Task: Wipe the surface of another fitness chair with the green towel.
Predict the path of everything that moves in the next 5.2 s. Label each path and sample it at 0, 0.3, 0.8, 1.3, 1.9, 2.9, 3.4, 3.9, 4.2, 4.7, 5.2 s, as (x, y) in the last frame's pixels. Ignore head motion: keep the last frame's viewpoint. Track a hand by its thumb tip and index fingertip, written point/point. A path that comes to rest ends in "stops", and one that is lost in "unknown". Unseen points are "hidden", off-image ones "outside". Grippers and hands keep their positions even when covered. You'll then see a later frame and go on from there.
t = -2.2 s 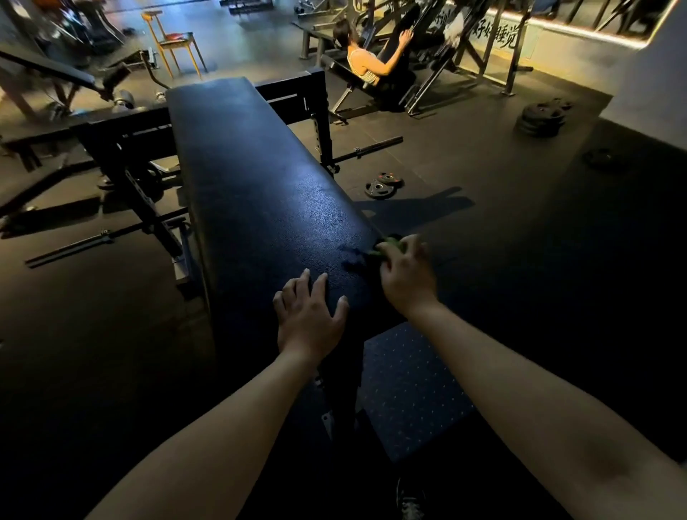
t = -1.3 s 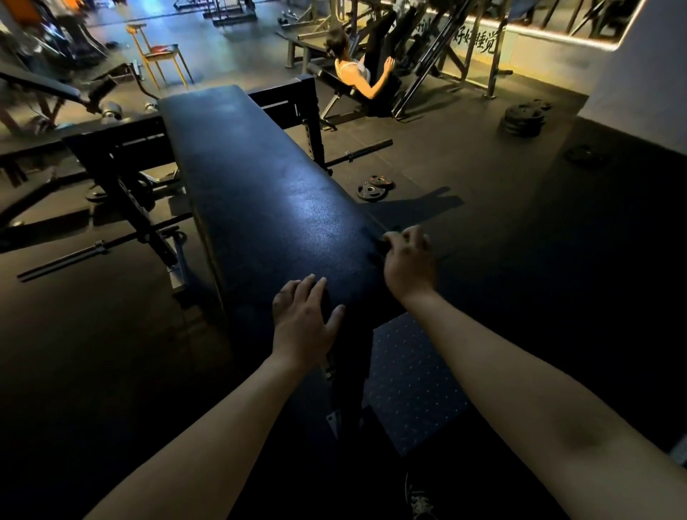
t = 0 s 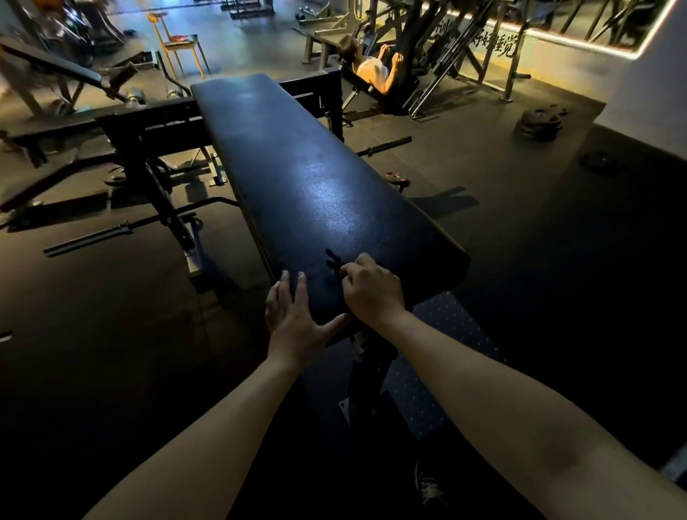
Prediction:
green and black towel: (339, 267) (348, 262) (321, 264) (349, 254) (268, 328) (302, 274) (301, 265) (308, 303) (297, 309) (275, 324) (305, 327)
left hand: (345, 314)/(298, 273) (347, 313)/(298, 273) (347, 313)/(292, 273) (343, 312)/(289, 269) (292, 347)/(288, 330) (308, 292)/(290, 256) (308, 265)/(297, 265) (317, 292)/(310, 305) (307, 299)/(294, 308) (277, 315)/(270, 326) (313, 313)/(288, 343)
right hand: (346, 276)/(343, 269) (357, 263)/(349, 254) (322, 271)/(320, 272) (358, 250)/(357, 249) (272, 322)/(268, 318) (304, 250)/(291, 247) (322, 276)/(317, 270) (333, 283)/(320, 273) (345, 297)/(327, 277) (342, 298)/(324, 280) (385, 290)/(356, 275)

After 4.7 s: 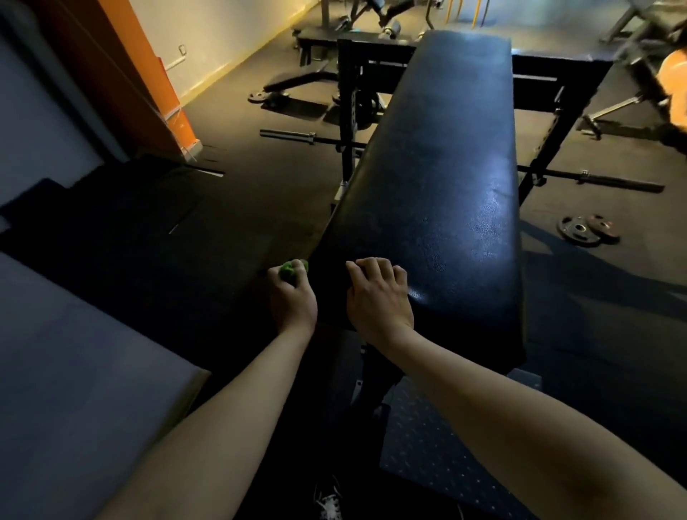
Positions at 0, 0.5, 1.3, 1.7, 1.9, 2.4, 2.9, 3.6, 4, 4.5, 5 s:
green and black towel: (291, 270) (303, 289) (292, 280) (306, 296) (333, 307) (427, 335) (414, 329) (521, 377) (552, 386) (565, 318) (530, 321)
left hand: (294, 264)/(289, 269) (310, 282)/(286, 291) (295, 272)/(267, 288) (312, 297)/(286, 311) (338, 309)/(317, 319) (440, 342)/(416, 340) (426, 329)/(401, 331) (530, 381)/(517, 371) (560, 399)/(554, 361) (548, 373)/(508, 292) (512, 365)/(500, 297)
right hand: (351, 290)/(352, 264) (390, 312)/(376, 280) (389, 313)/(375, 288) (388, 313)/(375, 290) (393, 310)/(378, 288) (462, 329)/(445, 301) (478, 319)/(463, 304) (527, 354)/(516, 336) (559, 359)/(544, 348) (578, 313)/(584, 296) (537, 329)/(527, 324)

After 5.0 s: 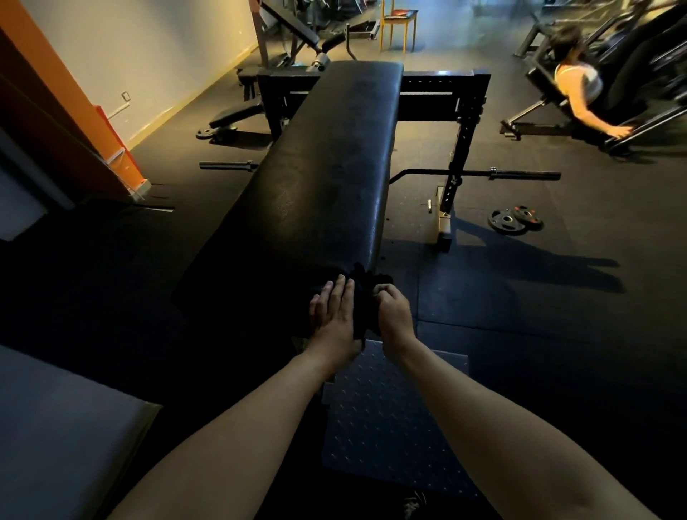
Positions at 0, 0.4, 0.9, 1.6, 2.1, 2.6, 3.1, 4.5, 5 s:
green and black towel: (369, 294) (369, 308) (350, 314) (366, 236) (368, 276) (365, 239) (383, 236) (387, 246) (379, 235)
left hand: (363, 334)/(346, 277) (355, 334)/(344, 280) (342, 335)/(330, 289) (372, 291)/(342, 255) (362, 296)/(340, 254) (373, 288)/(342, 253) (374, 290)/(344, 254) (381, 252)/(359, 233) (376, 242)/(355, 226)
right hand: (376, 299)/(366, 296) (376, 303)/(369, 299) (353, 318)/(347, 324) (368, 235)/(360, 226) (371, 285)/(359, 270) (371, 237)/(360, 234) (382, 237)/(380, 224) (392, 239)/(384, 236) (382, 229)/(376, 231)

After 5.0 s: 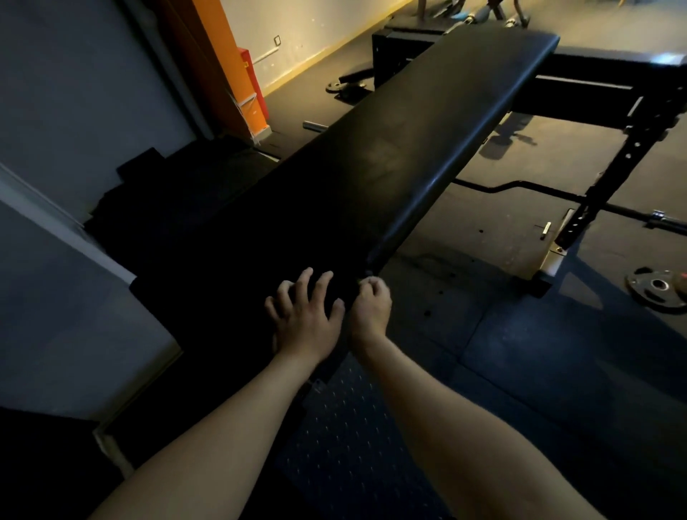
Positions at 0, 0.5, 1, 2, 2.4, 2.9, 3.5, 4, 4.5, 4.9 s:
green and black towel: (355, 292) (387, 228) (353, 316) (461, 324) (459, 300) (414, 273) (405, 212) (429, 193) (401, 251) (412, 205)
left hand: (339, 302)/(325, 272) (338, 301)/(324, 272) (337, 306)/(325, 270) (451, 324)/(445, 301) (444, 303)/(436, 301) (401, 265)/(394, 264) (384, 258)/(374, 218) (386, 255)/(373, 217) (379, 260)/(373, 220) (384, 241)/(371, 220)
right hand: (363, 285)/(353, 285) (390, 231)/(385, 218) (357, 308)/(345, 303) (463, 312)/(462, 286) (465, 290)/(457, 280) (414, 282)/(418, 258) (406, 228)/(402, 207) (429, 207)/(430, 186) (402, 265)/(396, 248) (410, 218)/(407, 206)

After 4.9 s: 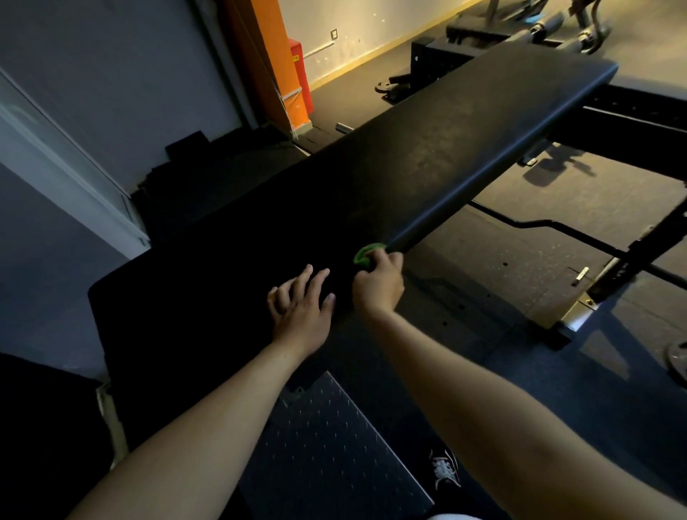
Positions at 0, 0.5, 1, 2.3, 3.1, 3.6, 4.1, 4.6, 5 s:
green and black towel: (368, 257) (420, 218) (396, 241) (427, 224) (474, 187) (474, 199) (500, 158) (514, 149) (504, 175)
left hand: (328, 292)/(322, 266) (366, 267)/(358, 241) (368, 267)/(358, 240) (408, 233)/(396, 209) (429, 213)/(420, 191) (452, 201)/(441, 179) (451, 201)/(443, 176) (471, 185)/(460, 163) (479, 183)/(468, 159)
right hand: (363, 271)/(362, 257) (412, 231)/(418, 215) (396, 256)/(392, 240) (428, 236)/(420, 225) (467, 197)/(471, 181) (462, 213)/(462, 205) (498, 173)/(504, 148) (510, 161)/(515, 140) (487, 179)/(492, 175)

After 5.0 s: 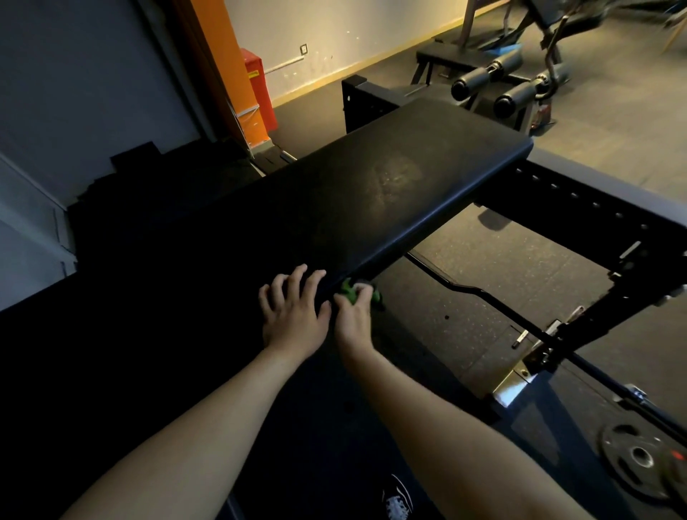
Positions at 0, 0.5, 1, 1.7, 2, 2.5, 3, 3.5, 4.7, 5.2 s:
green and black towel: (359, 293) (404, 230) (416, 229) (404, 249) (452, 196) (428, 221) (466, 190) (522, 144) (502, 155) (499, 157)
left hand: (327, 301)/(317, 267) (345, 291)/(331, 263) (374, 265)/(365, 237) (384, 262)/(385, 228) (403, 239)/(399, 210) (410, 229)/(414, 201) (442, 211)/(439, 180) (485, 180)/(478, 155) (484, 185)/(475, 161) (474, 191)/(463, 155)
right hand: (337, 297)/(344, 291) (399, 231)/(405, 221) (421, 228)/(426, 209) (402, 255)/(401, 248) (450, 200)/(450, 192) (421, 224)/(427, 218) (467, 194)/(474, 189) (526, 148)/(533, 145) (496, 159)/(493, 155) (493, 160)/(488, 150)

